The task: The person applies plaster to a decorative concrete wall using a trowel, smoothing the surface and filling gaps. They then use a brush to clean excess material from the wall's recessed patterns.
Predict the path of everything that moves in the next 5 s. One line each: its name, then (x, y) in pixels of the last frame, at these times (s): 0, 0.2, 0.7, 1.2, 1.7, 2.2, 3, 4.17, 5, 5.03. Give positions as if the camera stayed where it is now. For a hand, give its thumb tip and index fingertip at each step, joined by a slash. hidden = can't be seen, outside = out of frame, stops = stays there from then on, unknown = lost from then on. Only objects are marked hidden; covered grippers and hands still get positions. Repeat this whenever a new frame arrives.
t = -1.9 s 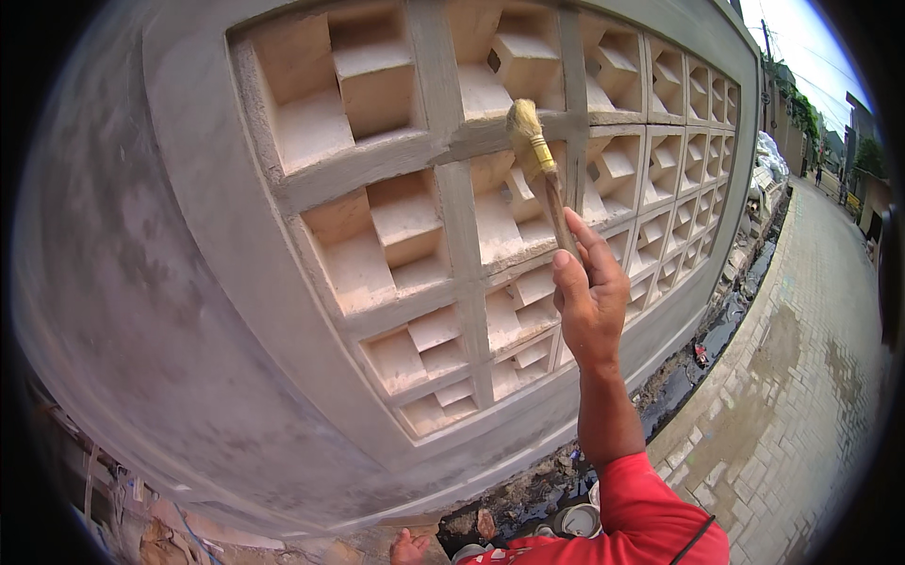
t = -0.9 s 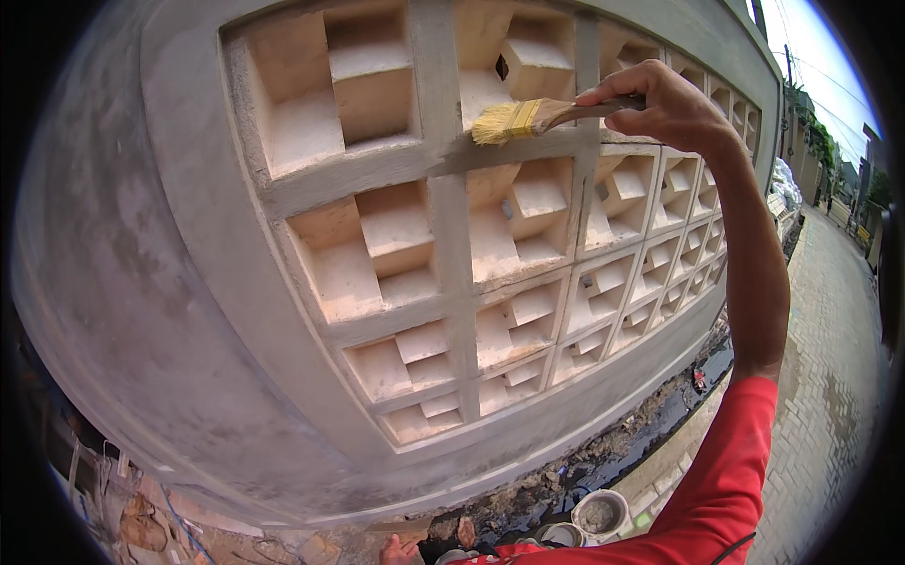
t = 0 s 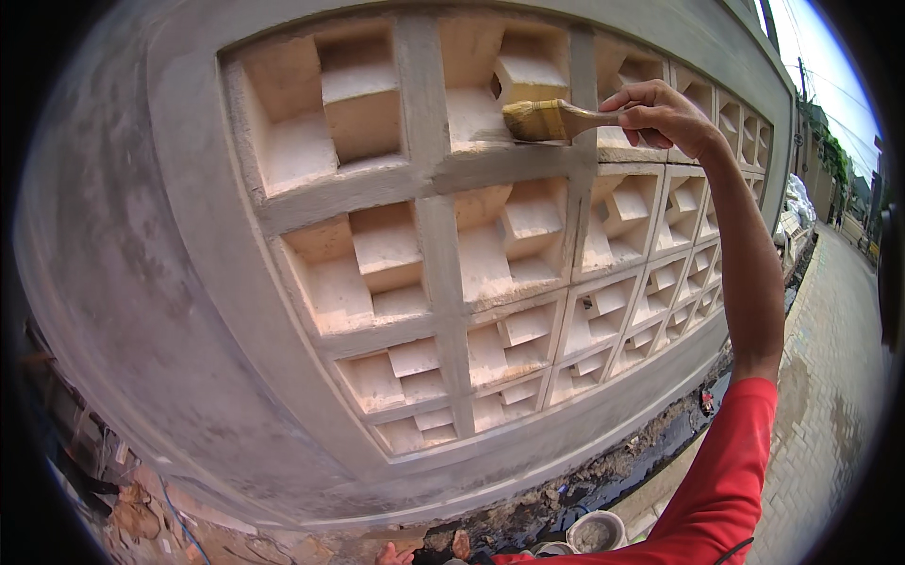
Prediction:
wooden-handled paintbrush with yellow bristles: (570, 120) (569, 124) (574, 114) (606, 105) (570, 169) (590, 183) (555, 187) (644, 169) (630, 82) (629, 78)
flat rectangular plastering trowel: (396, 537) (395, 538) (396, 534) (398, 534) (397, 532) (407, 523) (401, 524) (402, 526) (409, 518) (411, 519)
left hand: (391, 544)/(405, 543) (393, 546)/(407, 545) (394, 544)/(407, 544) (398, 545)/(411, 546) (399, 539)/(410, 541) (408, 537)/(415, 537) (412, 551)/(410, 543) (413, 543)/(410, 535) (404, 527)/(413, 529) (405, 527)/(414, 529)
right hand: (622, 119)/(605, 113) (623, 121)/(603, 117) (630, 104)/(615, 99) (680, 112)/(662, 89) (631, 199)/(596, 179) (646, 210)/(616, 194) (609, 219)/(579, 197) (656, 235)/(655, 196) (650, 127)/(649, 94) (647, 127)/(646, 94)

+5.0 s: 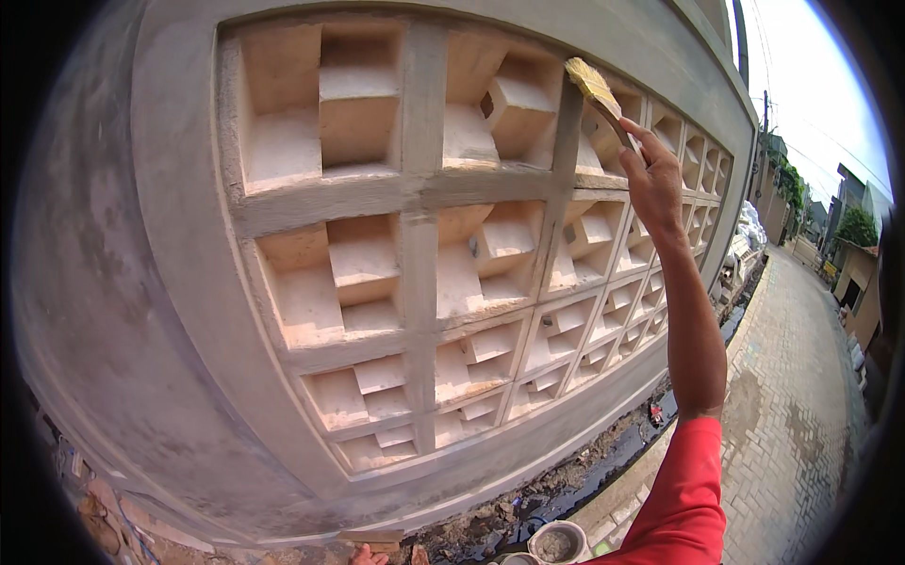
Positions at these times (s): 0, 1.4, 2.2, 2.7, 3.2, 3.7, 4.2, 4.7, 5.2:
wooden-handled paintbrush with yellow bristles: (609, 110) (631, 198) (633, 159) (601, 99) (613, 213) (571, 316) (575, 301) (565, 256) (467, 237)
flat rectangular plastering trowel: (371, 537) (368, 544) (366, 542) (362, 547) (364, 542) (361, 543) (355, 546) (357, 548) (352, 555)
left hand: (366, 545)/(375, 547) (363, 549)/(374, 546) (359, 555)/(366, 551) (374, 557)/(380, 563) (359, 547)/(372, 551) (353, 545)/(362, 544) (349, 549)/(355, 544) (348, 556)/(351, 549) (349, 562)/(350, 558)
right hand: (621, 157)/(623, 126) (650, 237)/(647, 208) (646, 212)/(648, 177) (606, 145)/(608, 114) (632, 267)/(627, 230) (595, 353)/(589, 323) (599, 335)/(594, 302) (582, 295)/(581, 263) (464, 306)/(473, 259)

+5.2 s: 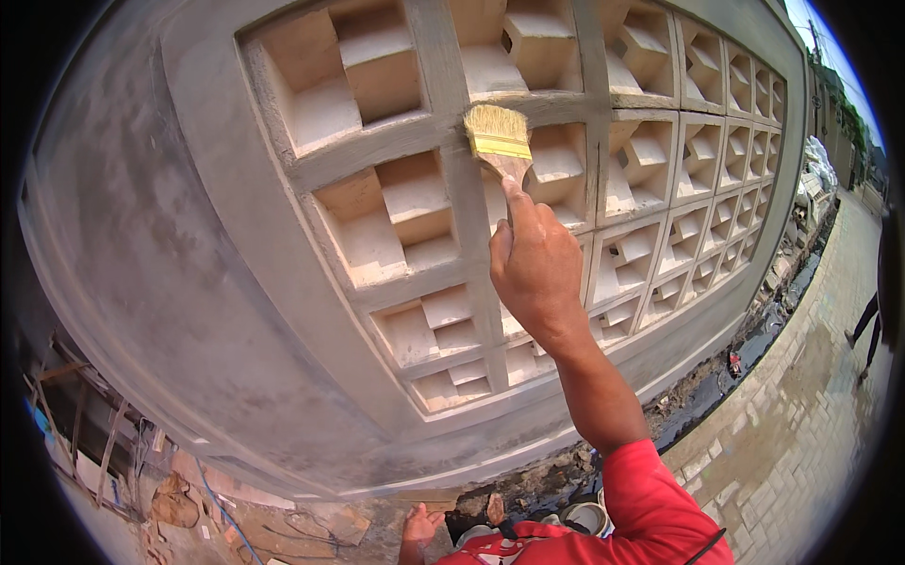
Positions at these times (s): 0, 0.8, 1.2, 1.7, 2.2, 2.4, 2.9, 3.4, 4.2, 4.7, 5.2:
wooden-handled paintbrush with yellow bristles: (508, 164) (481, 154) (496, 157) (521, 226) (634, 219) (647, 140) (638, 253) (585, 204) (554, 210) (585, 217) (628, 58)
flat rectangular plastering trowel: (424, 499) (427, 494) (429, 496) (430, 495) (432, 497) (433, 493) (447, 496) (447, 497) (449, 490) stops
left hand: (420, 505)/(422, 502) (421, 499)/(428, 495) (422, 502)/(429, 497) (419, 501)/(426, 496) (423, 502)/(431, 498) (426, 501)/(433, 496) (441, 504)/(447, 498) (440, 506)/(443, 500) (443, 498)/(448, 494) (443, 497)/(448, 492) (435, 492)/(439, 487)
right hand: (513, 229)/(517, 184) (523, 226)/(505, 177) (533, 231)/(515, 184) (552, 295)/(535, 249) (645, 278)/(644, 238) (662, 201)/(660, 163) (659, 305)/(657, 274) (628, 215)/(614, 210) (577, 234)/(576, 240) (625, 207)/(611, 201) (664, 98)/(653, 68)

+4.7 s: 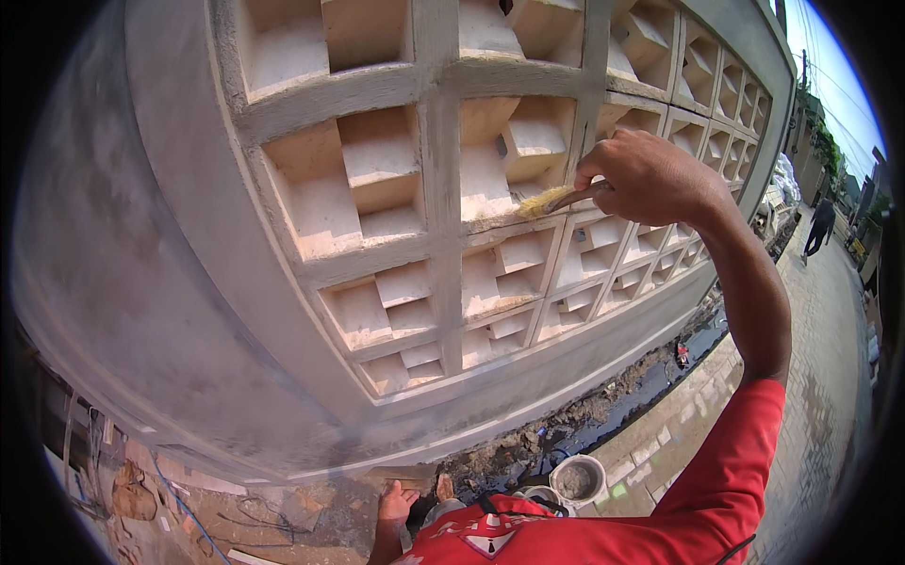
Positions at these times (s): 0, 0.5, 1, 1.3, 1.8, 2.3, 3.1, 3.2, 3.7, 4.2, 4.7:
wooden-handled paintbrush with yellow bristles: (568, 198) (638, 42) (631, 199) (629, 116) (595, 100) (648, 29) (635, 115) (609, 153) (610, 292) (494, 345) (546, 511)
flat rectangular plastering trowel: (402, 475) (397, 469) (397, 472) (396, 464) (381, 478) (390, 472) (399, 463) (403, 463) (416, 473) (409, 481) (397, 512)
left hand: (396, 483)/(400, 477) (387, 478)/(391, 471) (386, 478)/(392, 471) (390, 473)/(395, 466) (376, 484)/(384, 480) (382, 479)/(392, 477) (391, 473)/(395, 466) (394, 473)/(399, 465) (407, 479)/(411, 473) (396, 489)/(404, 484) (383, 516)/(389, 513)
right hand: (614, 192)/(598, 183) (669, 88)/(661, 57) (651, 252)/(650, 218) (624, 164)/(636, 132) (565, 183)/(584, 127) (660, 83)/(662, 48) (649, 179)/(648, 143) (621, 213)/(619, 180) (622, 336)/(624, 308) (529, 396)/(526, 360) (553, 516)/(550, 523)

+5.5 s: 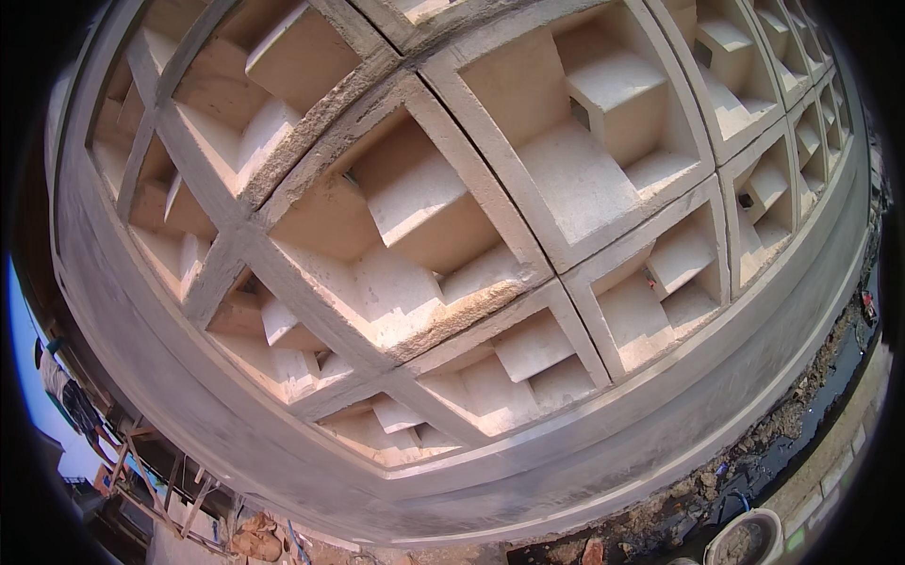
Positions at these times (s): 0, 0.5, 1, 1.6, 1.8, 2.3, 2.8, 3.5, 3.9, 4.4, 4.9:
wooden-handled paintbrush with yellow bristles: (693, 539) (701, 409) (411, 196) (511, 134) (531, 6) (591, 193) (620, 251) (627, 214) (585, 146) (436, 5) (514, 82)
flat rectangular plastering trowel: hidden hidden outside (458, 554) (457, 557) (455, 555) (456, 558) (465, 558) (461, 556) (455, 546) (439, 539)
right hand: outside (706, 485)/(702, 454) (435, 201)/(446, 172) (541, 152)/(538, 128) (608, 58)/outside (639, 304)/(601, 197) (674, 304)/(659, 242) (670, 296)/(663, 233) (670, 247)/(615, 125) (476, 18)/outside (558, 209)/(504, 76)

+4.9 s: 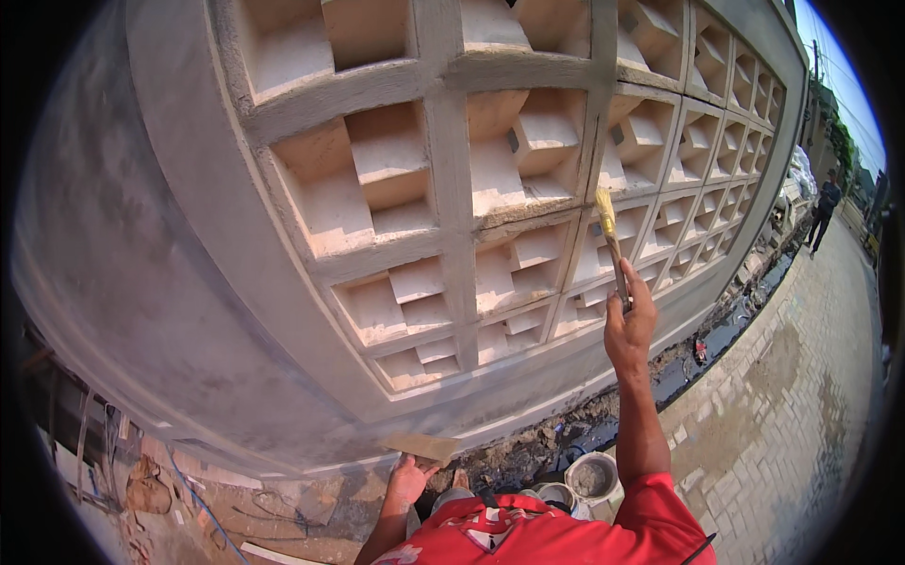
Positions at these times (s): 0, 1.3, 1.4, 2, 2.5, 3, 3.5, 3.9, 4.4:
wooden-handled paintbrush with yellow bristles: (611, 237) (557, 320) (481, 362) (568, 508) (542, 523) (550, 511) stops
flat rectangular plastering trowel: (421, 446) (402, 455) (401, 456) (448, 474) (456, 497) (501, 504) (547, 507) (584, 489) (577, 483)
left hand: (408, 459)/(415, 445) (387, 464)/(400, 452) (388, 467)/(400, 455) (434, 481)/(443, 468) (446, 502)/(450, 494) (493, 503)/(496, 495) (541, 500)/(544, 498) (471, 532)/(469, 524) (455, 521)/(454, 514)
right hand: (612, 300)/(624, 261) (544, 362)/(557, 341) (490, 404)/(496, 379) (572, 520)/(572, 514) (547, 529)/(544, 529) (551, 515)/(554, 515) (563, 512)/(549, 503) (591, 492)/(588, 489) (583, 486)/(583, 485)

